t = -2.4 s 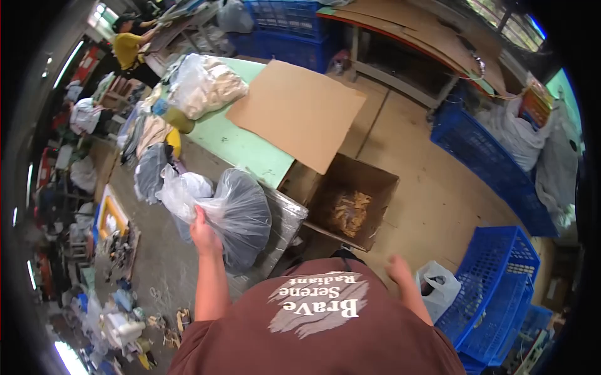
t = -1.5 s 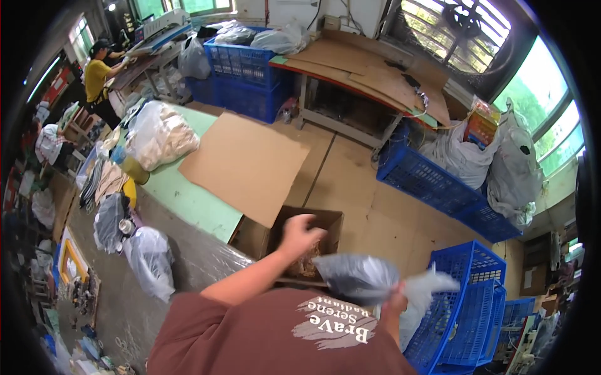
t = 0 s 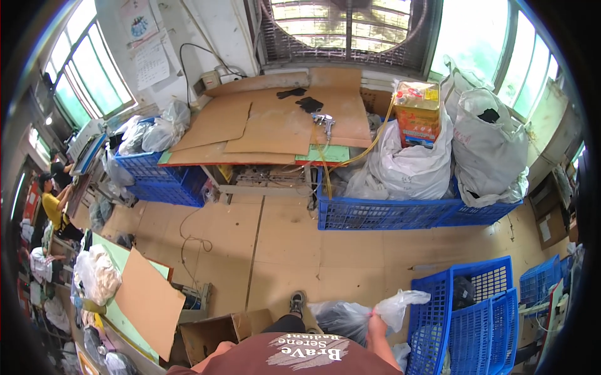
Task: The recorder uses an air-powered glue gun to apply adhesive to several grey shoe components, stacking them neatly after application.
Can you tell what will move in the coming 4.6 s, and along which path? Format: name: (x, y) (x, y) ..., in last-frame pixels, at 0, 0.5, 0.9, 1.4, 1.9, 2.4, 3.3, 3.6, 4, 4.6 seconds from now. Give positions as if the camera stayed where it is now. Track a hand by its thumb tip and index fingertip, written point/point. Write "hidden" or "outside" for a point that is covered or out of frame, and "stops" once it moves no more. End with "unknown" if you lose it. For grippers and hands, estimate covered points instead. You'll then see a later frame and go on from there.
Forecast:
translucent plastic bag: (352, 319) (338, 202) (315, 178) (317, 126) (304, 106) (313, 96) (320, 115) (330, 123) (327, 100) (325, 91)
left hand: (239, 343)/(237, 345) (244, 254)/(248, 261) (277, 148)/(287, 153) (281, 124)/(284, 128) (290, 60)/(291, 61) (299, 42)/(302, 43) (292, 106)/(294, 111) (305, 102)/(301, 97) (314, 97)/(314, 93) (307, 76)/(306, 75)
right hand: (373, 309)/(371, 308) (360, 175)/(356, 192) (350, 114)/(343, 128) (331, 84)/(327, 94) (333, 116)/(325, 114) (313, 111)/(306, 111) (339, 116)/(342, 118) (359, 120)/(359, 122) (323, 120)/(328, 114) (313, 106)/(328, 102)

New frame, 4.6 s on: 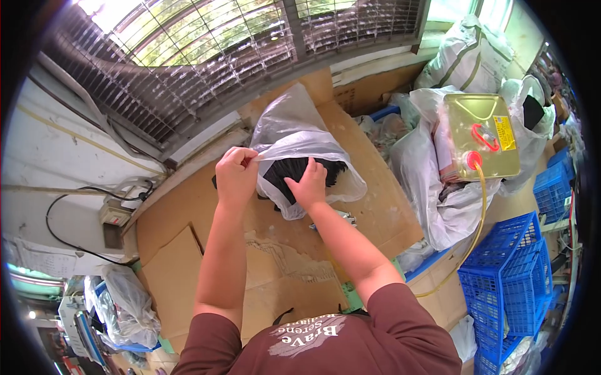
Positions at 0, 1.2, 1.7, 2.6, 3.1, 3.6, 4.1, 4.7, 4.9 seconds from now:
translucent plastic bag: (299, 150) (284, 152) (297, 167) (306, 155) stops
thick stack of grey and black shoe components: (299, 174) (304, 189) (337, 256) (295, 291) (300, 287) (300, 297) (304, 299) (305, 299) (298, 308)
left hand: (257, 156)/(254, 155) (258, 179)/(258, 177) (279, 213)/(275, 209) (288, 303)/(283, 273) (294, 299)/(291, 277) (296, 308)/(286, 281) (302, 307)/(296, 286) (305, 324)/(282, 294) (300, 333)/(281, 303)
right hand: (288, 181)/(308, 160) (290, 186)/(307, 155) (342, 281)/(355, 236) (315, 313)/(304, 305) (309, 273)/(314, 257) (309, 282)/(315, 265) (306, 289)/(320, 262) (317, 309)/(318, 281) (321, 306)/(301, 284)

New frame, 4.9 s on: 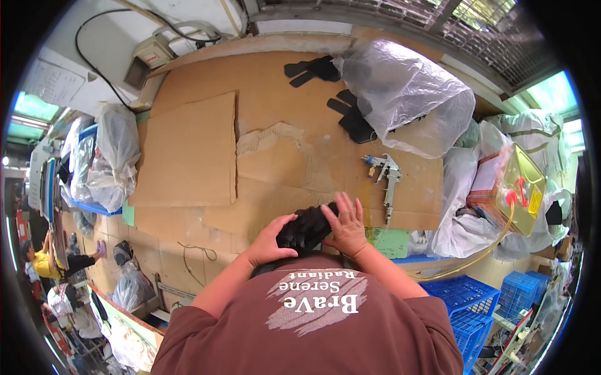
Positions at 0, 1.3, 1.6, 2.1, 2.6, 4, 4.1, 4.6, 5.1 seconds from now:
thick stack of grey and black shoe components: (306, 230) (289, 210) (290, 205) (288, 197) (287, 197) (293, 208) (294, 209) stops
left hand: (296, 257)/(292, 216) (280, 248)/(266, 225) (287, 249)/(276, 227) (272, 251)/(269, 243) (283, 233)/(287, 228) (292, 224)/(290, 186) (290, 209)/(292, 184) (277, 199)/(285, 188) (273, 194)/(281, 186)
right hand: (325, 240)/(327, 205) (310, 219)/(305, 190) (309, 218)/(306, 181) (306, 211)/(303, 182) (307, 215)/(302, 177) (302, 221)/(296, 184) (302, 224)/(297, 186) (305, 230)/(300, 190) (307, 234)/(306, 191)

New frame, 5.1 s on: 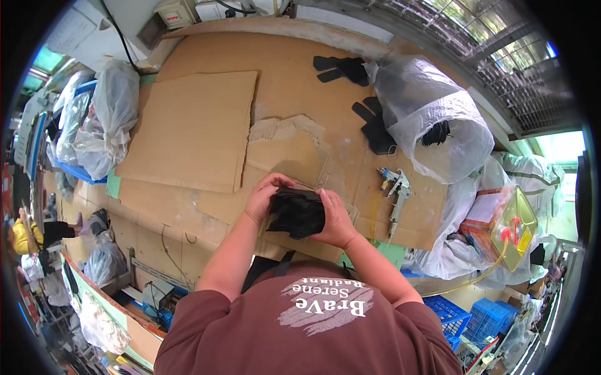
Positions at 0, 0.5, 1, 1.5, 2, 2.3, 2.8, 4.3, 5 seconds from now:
thick stack of grey and black shoe components: (297, 213) (302, 209) (305, 222) (304, 216) (299, 215) stops
left hand: (278, 189)/(289, 182) (295, 221)/(295, 180) (297, 229)/(296, 201) (292, 226)/(269, 200) (304, 184)/(304, 180) (290, 174)/(288, 175) (274, 186)/(276, 188) (390, 114)/(394, 93) (394, 103)/(395, 82)
right hand: (308, 236)/(316, 193) (310, 227)/(308, 188) (311, 219)/(287, 182) (328, 201)/(337, 193) (301, 215)/(327, 190) (296, 220)/(319, 196) (310, 217)/(326, 205) (377, 128)/(385, 112) (413, 106)/(415, 97)

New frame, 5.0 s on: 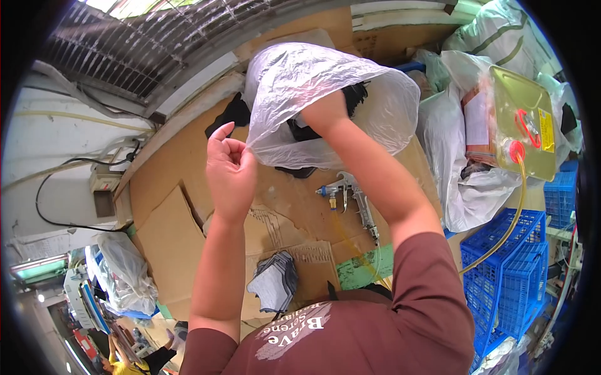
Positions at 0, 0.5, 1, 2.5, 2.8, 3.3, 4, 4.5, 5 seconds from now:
translucent plastic bag: (324, 105) (319, 87) stops
thin stack of grey shoe components: (305, 127) (376, 168) (376, 201) hidden hidden hidden hidden hidden hidden
thin stack of light grey shoe components: hidden (326, 129) (304, 122) (250, 282) (272, 279) (278, 271) hidden hidden hidden
left hand: (248, 149)/(233, 128) (285, 157)/(288, 139) (298, 106)/(294, 104) (242, 278)/(245, 277) (264, 278)/(270, 279) (270, 279)/(268, 276) (168, 351)/(165, 352) unknown
right hand: (303, 98)/(298, 86) (387, 186)/(385, 173) (383, 221)/(383, 210) (356, 289)/(352, 292) (399, 287)/(398, 288) (391, 231)/(390, 225) outside unknown

